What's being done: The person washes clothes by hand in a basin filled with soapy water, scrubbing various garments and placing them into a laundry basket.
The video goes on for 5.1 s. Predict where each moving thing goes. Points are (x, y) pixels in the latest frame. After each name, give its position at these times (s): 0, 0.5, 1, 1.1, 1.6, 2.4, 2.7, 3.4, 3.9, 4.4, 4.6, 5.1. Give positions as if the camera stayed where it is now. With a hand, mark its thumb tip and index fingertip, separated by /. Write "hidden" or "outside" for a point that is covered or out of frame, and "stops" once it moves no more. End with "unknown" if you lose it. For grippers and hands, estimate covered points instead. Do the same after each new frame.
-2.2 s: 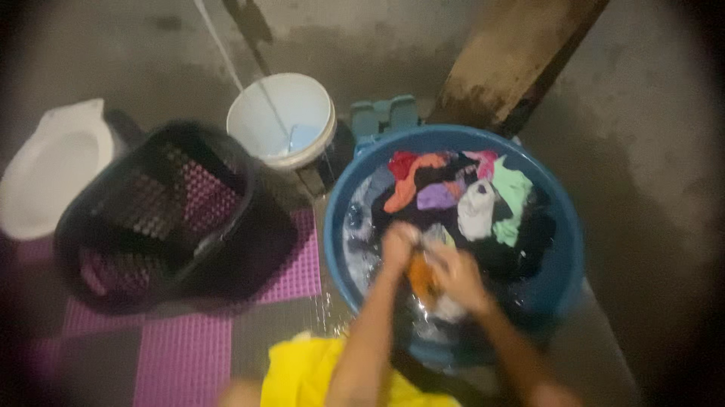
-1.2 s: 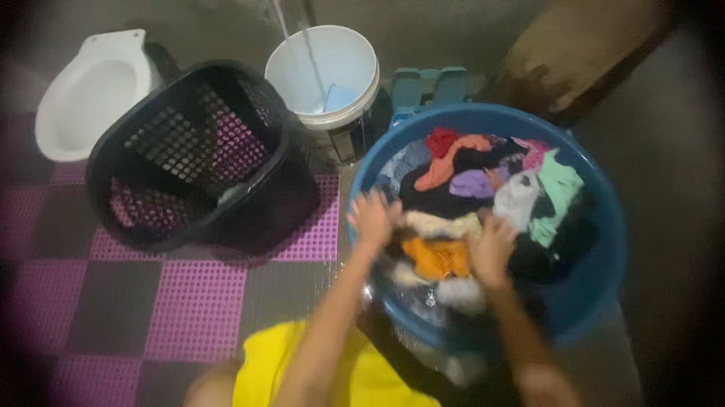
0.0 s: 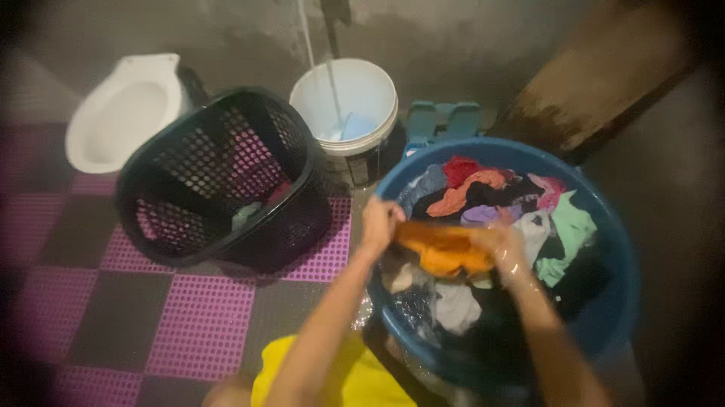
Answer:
orange, black and cream garment: (444, 251) (487, 155) (429, 274) (433, 268) (431, 312) (433, 185) (438, 168) (436, 291) (431, 240) (477, 236) (466, 245) (448, 240)
left hand: (395, 215)/(397, 216) (371, 79)/(384, 56) (437, 221)/(431, 207) (429, 255)/(425, 249) (418, 312)/(412, 296) (368, 133)/(381, 135) (418, 78)/(419, 76) (414, 261)/(415, 257) (404, 231)/(420, 239) (450, 219)/(474, 212) (446, 229)/(469, 228) (431, 206)/(449, 202)
right hand: (473, 238)/(475, 237) (595, 125)/(592, 83) (410, 260)/(415, 226) (408, 286)/(415, 260) (415, 302)/(420, 281) (494, 183)/(487, 135) (458, 152)/(473, 80) (412, 266)/(413, 263) (429, 239)/(425, 228) (474, 204)/(470, 193) (473, 210)/(461, 200) (462, 225)/(469, 210)

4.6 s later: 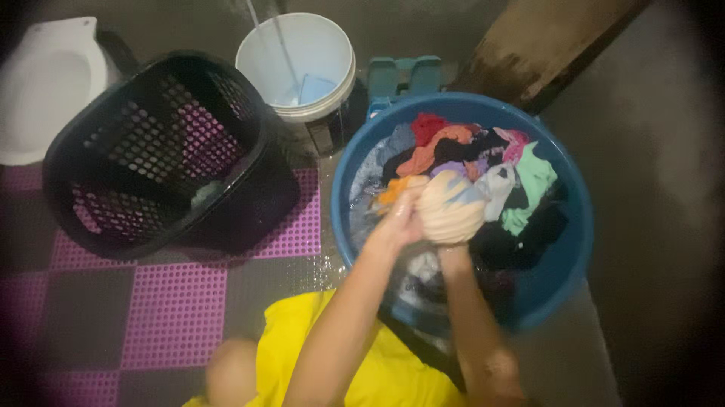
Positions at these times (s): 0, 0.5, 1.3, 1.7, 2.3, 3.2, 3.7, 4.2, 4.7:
orange, black and cream garment: (446, 206) (427, 201) (446, 188) (456, 201) (465, 249) (190, 131) (218, 177) stops
small white and yellow laundry: (423, 268) (423, 268) (423, 268) (423, 268) (423, 268) (423, 268) (405, 236) (421, 176) (426, 218)
left hand: (426, 191)/(449, 188) (410, 168)/(428, 164) (420, 168)/(455, 178) (445, 185)/(442, 169) (529, 296)/(535, 295) (309, 139)/(255, 117) (374, 185)/(364, 163) (395, 166)/(396, 166) (372, 191)/(362, 176)
right hand: (452, 169)/(440, 159) (442, 185)/(448, 169) (434, 231)/(427, 220) (498, 190)/(499, 189) (448, 232)/(455, 232) (355, 145)/(358, 134) (415, 247)/(414, 247) (429, 192)/(430, 175) (434, 209)/(444, 201)

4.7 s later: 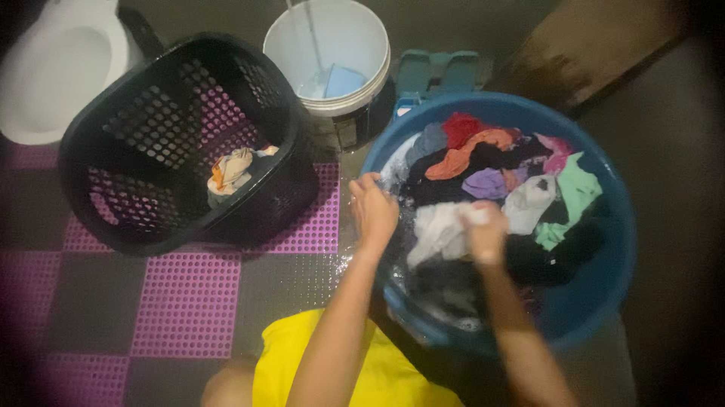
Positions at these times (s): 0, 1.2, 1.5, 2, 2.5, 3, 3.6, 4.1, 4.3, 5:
small white and yellow laundry: (444, 230) (426, 246) (455, 223) (458, 221) (454, 212) (465, 240) (386, 178) (240, 165) stops
dark charcoal garment: hidden hidden hidden hidden hidden hidden hidden (439, 277) (436, 281) (485, 240)
left hand: (387, 196)/(378, 179) (419, 199)/(413, 191) (429, 207)/(426, 210) (446, 207)/(463, 201) (435, 172)/(451, 173) (506, 295)/(515, 296) (394, 222)/(394, 221) (351, 221)/(338, 200) (392, 233)/(388, 220) (460, 205)/(452, 183)
right hand: (452, 217)/(463, 209) (407, 264)/(408, 251) (455, 228)/(458, 209) (481, 212)/(449, 197) (456, 203)/(458, 200) (448, 239)/(429, 236) (386, 152)/(372, 166) (425, 288)/(421, 270) (448, 285)/(449, 273) (510, 260)/(528, 207)

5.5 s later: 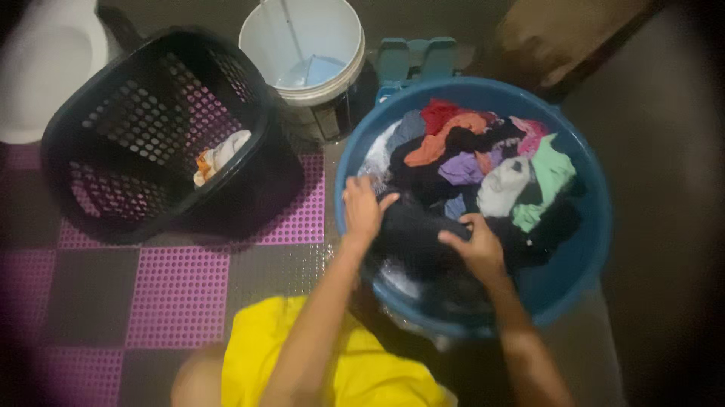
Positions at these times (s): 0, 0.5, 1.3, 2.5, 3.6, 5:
dark charcoal garment: (419, 237) (410, 240) (435, 168) (411, 244) (498, 82) (433, 240)
left hand: (395, 198)/(371, 180) (399, 258)/(391, 232) (429, 75)/(423, 61) (392, 242)/(395, 217) (370, 116)/(373, 118) (436, 270)/(417, 218)
right hand: (446, 236)/(466, 223) (400, 261)/(418, 237) (456, 149)/(492, 122) (402, 254)/(420, 240) outside (432, 223)/(421, 231)

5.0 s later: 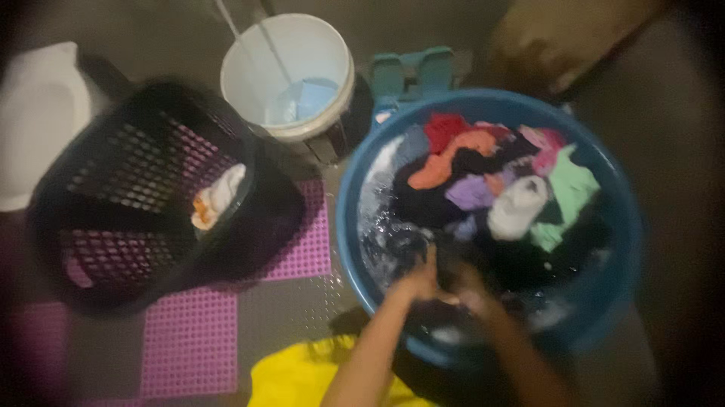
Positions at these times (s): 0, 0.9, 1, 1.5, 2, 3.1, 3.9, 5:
dark charcoal garment: (444, 269) (468, 219) (474, 228) (454, 206) (438, 240) (471, 244) (484, 277) (245, 168)
left hand: (451, 303)/(425, 245) (424, 204)/(445, 190) (447, 215)/(460, 199) (407, 236)/(436, 217) (389, 198)/(402, 198) (421, 218)/(415, 201) (539, 322)/(540, 318) (343, 201)/(309, 174)
right hand: (442, 251)/(431, 261) (489, 225)/(485, 219) (461, 239)/(453, 234) (483, 163)/(477, 150) (486, 230)/(455, 217) (533, 221)/(512, 210) (426, 259)/(443, 246) (359, 173)/(353, 143)

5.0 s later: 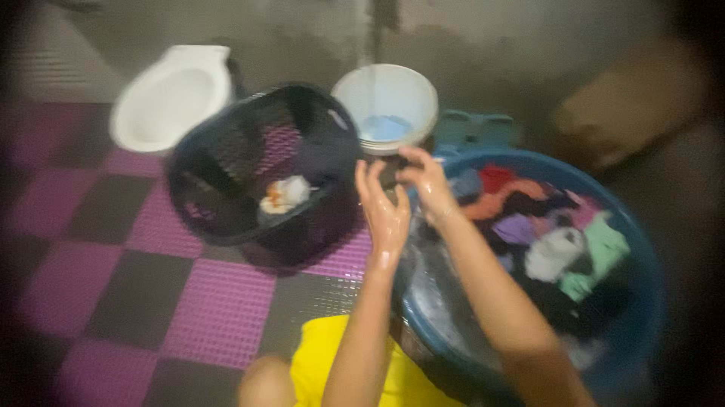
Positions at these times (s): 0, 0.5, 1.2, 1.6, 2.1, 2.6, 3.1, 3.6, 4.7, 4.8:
dark charcoal garment: (326, 147) (286, 175) stops
greyish white garment: (553, 253) (510, 231) (432, 260) (423, 283) (466, 249) (454, 263) (433, 290) (467, 259) (432, 269) (442, 262)
mint green garment: (602, 251) (557, 213) (422, 300) (423, 302) (508, 253) (483, 296) hidden hidden hidden hidden
left hand: (399, 183)/(378, 158) (422, 210)/(424, 195) (417, 275)/(409, 252) (407, 292)/(409, 285) (431, 230)/(428, 231) (459, 247)/(447, 236) (424, 270)/(419, 262) (436, 258)/(430, 251) (424, 250)/(426, 262) (428, 252)/(435, 262)
right hand: (406, 173)/(404, 151) (517, 234)/(540, 227) (438, 272)/(439, 264) (434, 282)/(431, 276) (528, 239)/(521, 234) (464, 257)/(469, 264) (412, 285)/(410, 291) (487, 248)/(478, 249) (425, 271)/(425, 270) (429, 270)/(430, 263)

